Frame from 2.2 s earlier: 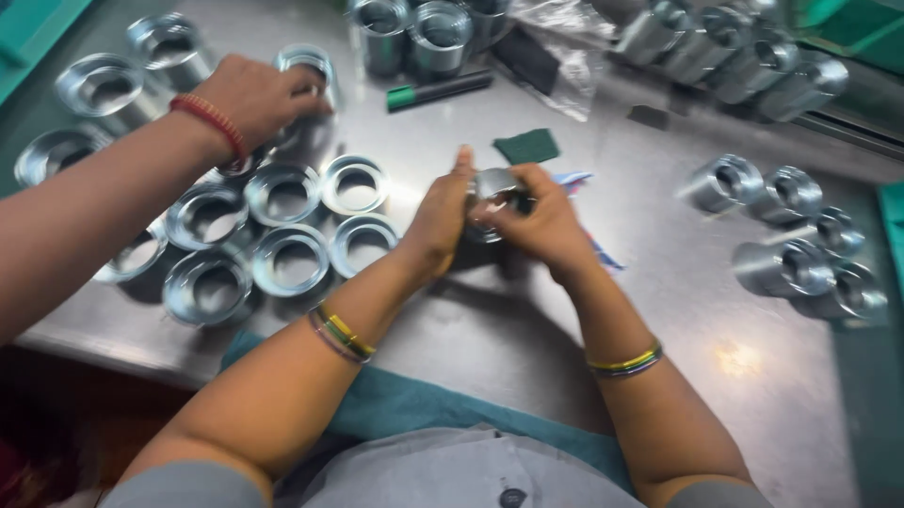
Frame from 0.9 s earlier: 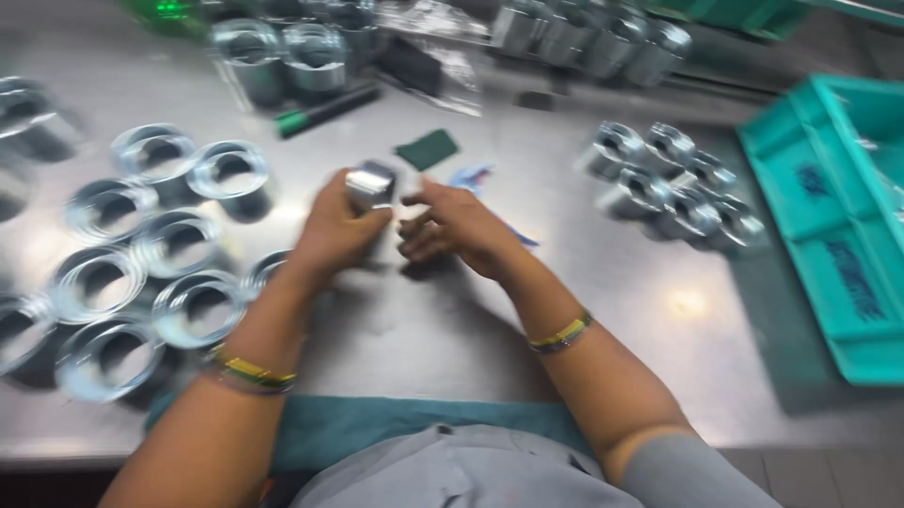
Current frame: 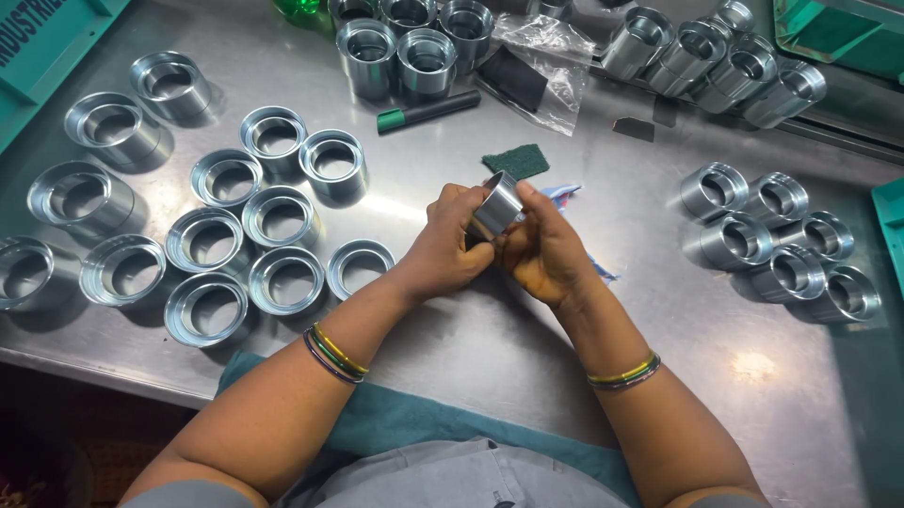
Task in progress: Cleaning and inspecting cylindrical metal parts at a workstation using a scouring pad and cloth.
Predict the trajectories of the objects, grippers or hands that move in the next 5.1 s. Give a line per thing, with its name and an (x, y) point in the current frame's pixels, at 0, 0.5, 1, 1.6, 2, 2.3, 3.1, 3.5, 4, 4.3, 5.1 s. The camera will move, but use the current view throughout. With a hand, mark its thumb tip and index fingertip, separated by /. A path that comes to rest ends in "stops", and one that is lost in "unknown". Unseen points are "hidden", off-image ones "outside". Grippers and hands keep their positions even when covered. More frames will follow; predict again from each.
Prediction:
shiny steel cylindrical sleeve: (497, 206) (502, 204) (479, 206) (682, 183) (672, 175) stops
shiny steel cylindrical sleeve: (333, 165) (333, 165) (333, 165) (406, 181) (473, 194) (508, 217) (501, 212) (490, 203) (506, 204) (595, 168) (692, 226)
shiny steel cylindrical sleeve: (274, 141) (274, 141) (274, 141) (274, 141) (274, 141) (274, 141) (274, 141) (274, 141) (274, 141) (299, 133) (449, 176)
left hand: (488, 249)/(497, 195) (488, 248)/(502, 197) (438, 171)/(469, 195) (451, 221)/(420, 197) (479, 227)/(478, 193) (487, 254)/(502, 203) (494, 251)/(498, 195) (468, 193)/(484, 190) (438, 158)/(445, 173) (398, 158)/(341, 120) (466, 204)/(453, 182)
right hand: (522, 184)/(489, 183) (521, 196)/(502, 184) (520, 196)/(498, 209) (651, 197)/(671, 185) (479, 225)/(508, 169) (533, 180)/(502, 195) (526, 186)/(498, 182) (532, 196)/(507, 209) (527, 192)/(525, 214) (604, 168)/(612, 180) (675, 234)/(681, 230)

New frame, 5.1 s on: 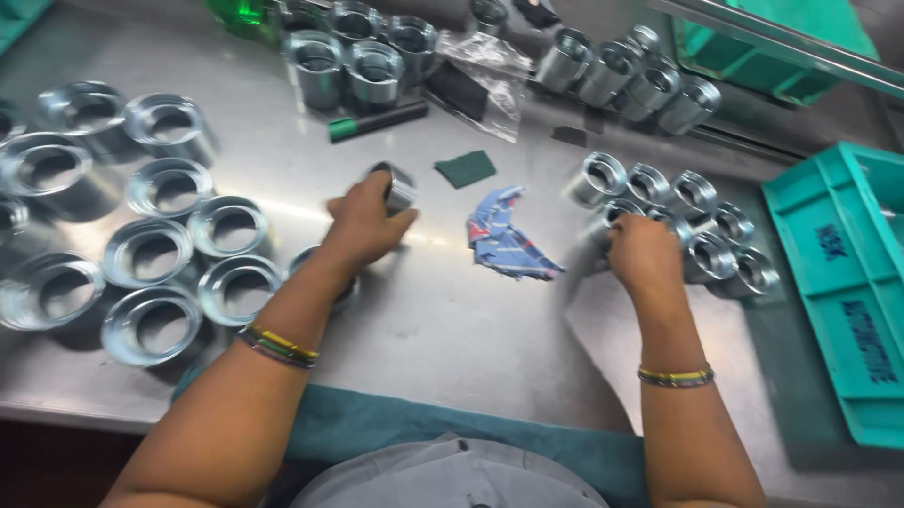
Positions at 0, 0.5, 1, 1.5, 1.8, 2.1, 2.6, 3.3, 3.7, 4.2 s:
shiny steel cylindrical sleeve: (393, 188) (442, 203) (448, 198) (447, 206) (447, 207) (449, 207) (430, 207) (570, 171) (560, 168) (560, 168)
shiny steel cylindrical sleeve: hidden hidden hidden hidden hidden (273, 173) (273, 173) (346, 187) (406, 197) (456, 206)
left hand: (411, 215)/(397, 194) (432, 234)/(442, 197) (450, 243)/(452, 209) (437, 247)/(445, 195) (437, 251)/(444, 197) (438, 249)/(445, 197) (379, 160)/(415, 197) (387, 218)/(348, 177) (419, 229)/(413, 200) (451, 249)/(453, 205)
right hand: (603, 233)/(608, 229) (457, 179)/(441, 182) (433, 208)/(446, 169) (471, 175)/(437, 194) (469, 179)/(433, 196) (469, 176)/(429, 189) (469, 189)/(447, 203) (572, 192)/(573, 182) (413, 229)/(443, 168) (439, 219)/(456, 170)

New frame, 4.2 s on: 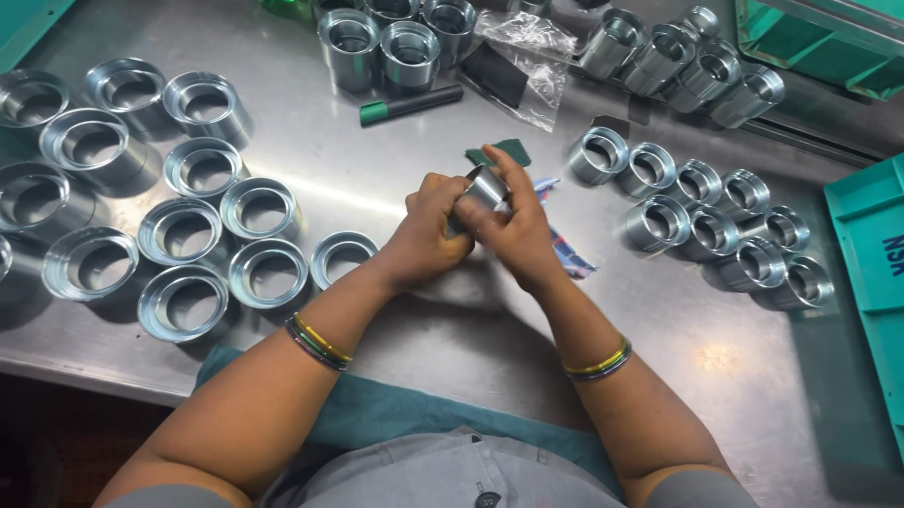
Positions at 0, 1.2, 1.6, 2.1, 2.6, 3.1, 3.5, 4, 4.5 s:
shiny steel cylindrical sleeve: (483, 192) (452, 188) (505, 212) (559, 207) (610, 202) stops
shiny steel cylindrical sleeve: (206, 107) (206, 107) (206, 107) (399, 163) (485, 202) (485, 203) (486, 197) (483, 199) (480, 202)
left hand: (477, 237)/(481, 190) (407, 154)/(435, 177) (441, 175)/(416, 149) (431, 210)/(396, 164) (465, 226)/(461, 199) (470, 248)/(487, 192) (474, 238)/(481, 182) (470, 238)/(480, 182) (486, 235)/(480, 171)
right hand: (465, 205)/(485, 153) (497, 187)/(477, 196) (497, 230)/(515, 222) (582, 197)/(593, 189) (470, 198)/(483, 163) (506, 168)/(478, 184) (475, 208)/(482, 161) (507, 169)/(475, 187) (514, 168)/(454, 200)

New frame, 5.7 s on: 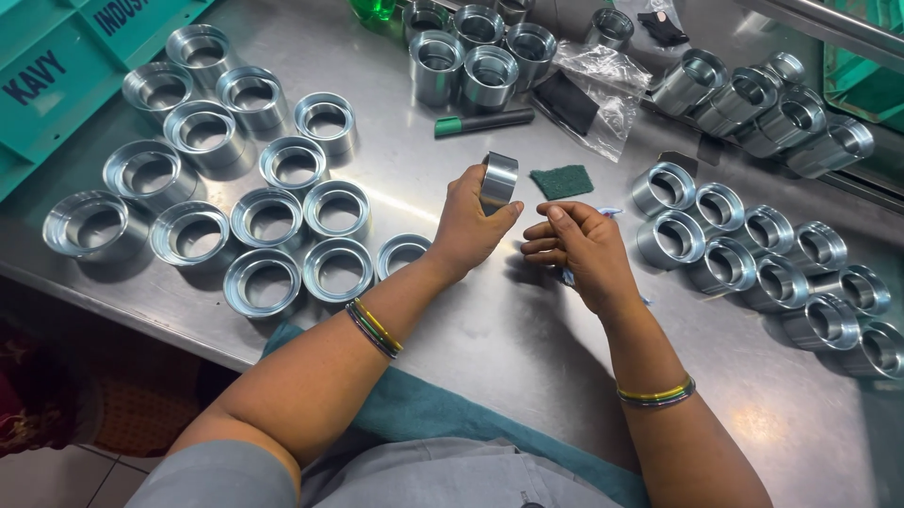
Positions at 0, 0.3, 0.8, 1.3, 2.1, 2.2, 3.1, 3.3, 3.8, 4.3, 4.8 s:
shiny steel cylindrical sleeve: (499, 181) (502, 187) (523, 198) (528, 199) (531, 202) (531, 203) (535, 202) (536, 203) (538, 203) (530, 198) (529, 207)
left hand: (521, 206)/(503, 178) (527, 210)/(514, 193) (532, 233)/(526, 198) (538, 235)/(533, 196) (538, 240)/(538, 200) (539, 239)/(537, 203) (540, 241)/(541, 208) (541, 241)/(541, 212) (541, 243)/(541, 214) (526, 220)/(538, 203) (510, 210)/(534, 216)
right hand: (558, 209)/(540, 210) (543, 219)/(535, 210) (546, 220)/(541, 202) (557, 217)/(550, 209) (559, 222)/(556, 216) (558, 220)/(556, 217) (544, 220)/(546, 211) (547, 220)/(547, 211) (545, 221)/(546, 212) (543, 223)/(541, 206) (526, 231)/(528, 219)

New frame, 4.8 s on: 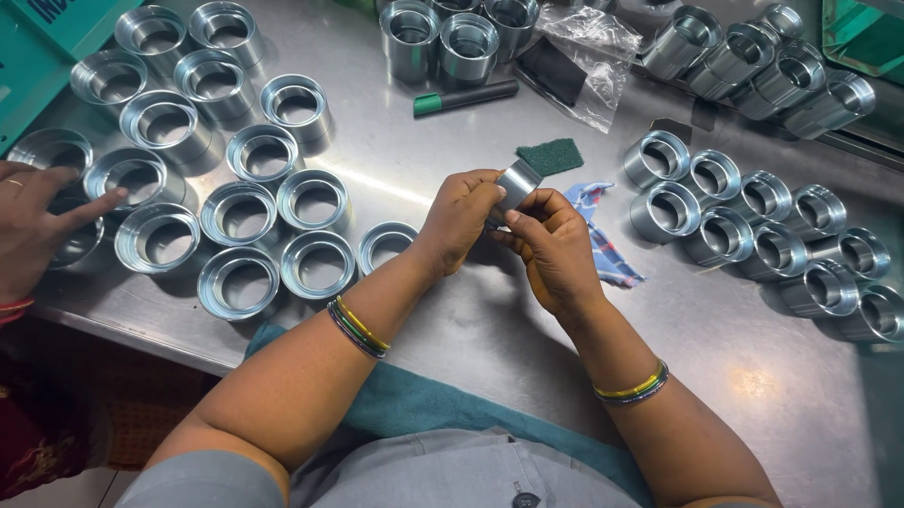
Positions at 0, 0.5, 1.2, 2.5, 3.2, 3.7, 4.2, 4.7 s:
shiny steel cylindrical sleeve: (516, 186) (518, 176) (519, 192) (515, 194) (515, 196) (517, 192) (502, 184) (523, 216)
green scouring pad: (551, 157) (551, 157) (551, 157) (551, 157) (551, 157) (551, 157) (524, 162) (569, 199)
left hand: (495, 191)/(521, 196) (504, 190)/(522, 182) (499, 197)/(527, 193) (495, 204)/(517, 208) (494, 204)/(518, 204) (498, 206)/(522, 194) (493, 219)/(505, 189) (508, 241)/(523, 225)
right hand: (512, 213)/(515, 200) (519, 211)/(526, 198) (495, 232)/(526, 162) (488, 237)/(526, 165) (487, 239)/(522, 167) (503, 230)/(528, 167) (542, 182)/(532, 146) (574, 156)/(555, 171)

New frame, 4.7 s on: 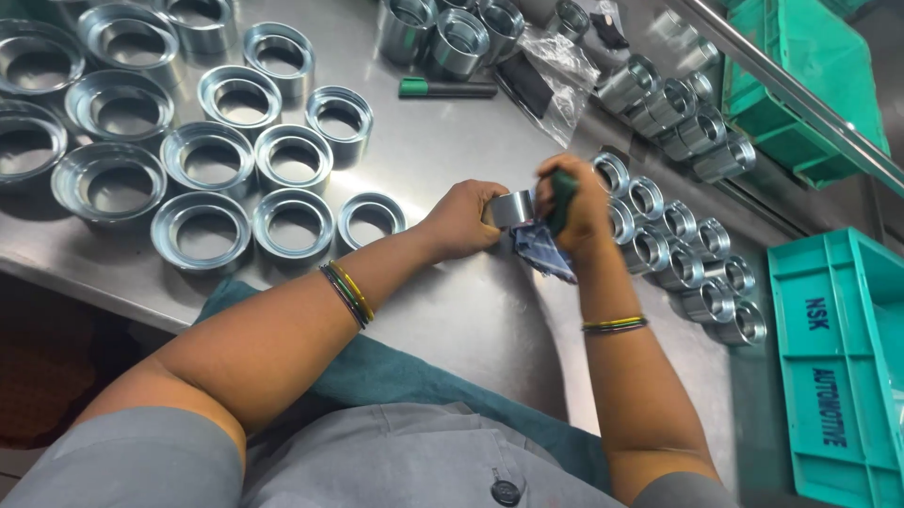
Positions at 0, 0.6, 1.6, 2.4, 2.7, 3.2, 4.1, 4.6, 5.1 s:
shiny steel cylindrical sleeve: (513, 209) (483, 233) (496, 225) (494, 244) (489, 241) (483, 236) (496, 226) (500, 226) (517, 186)
green scouring pad: (559, 199) hidden (537, 204) hidden hidden hidden hidden hidden (654, 129)
left hand: (495, 231)/(511, 218) (488, 238)/(506, 219) (484, 252)/(500, 216) (484, 251)/(510, 220) (478, 260)/(502, 242) (483, 248)/(503, 226) (494, 243)/(510, 230) (497, 233)/(505, 213) (526, 221)/(536, 186)
right hand: (566, 160)/(545, 171) (508, 169)/(489, 144) (513, 155)/(502, 123) (505, 200)/(509, 145) (487, 205)/(513, 143) (500, 217)/(517, 154) (480, 229)/(488, 140) (496, 227)/(500, 155) (666, 113)/(654, 86)

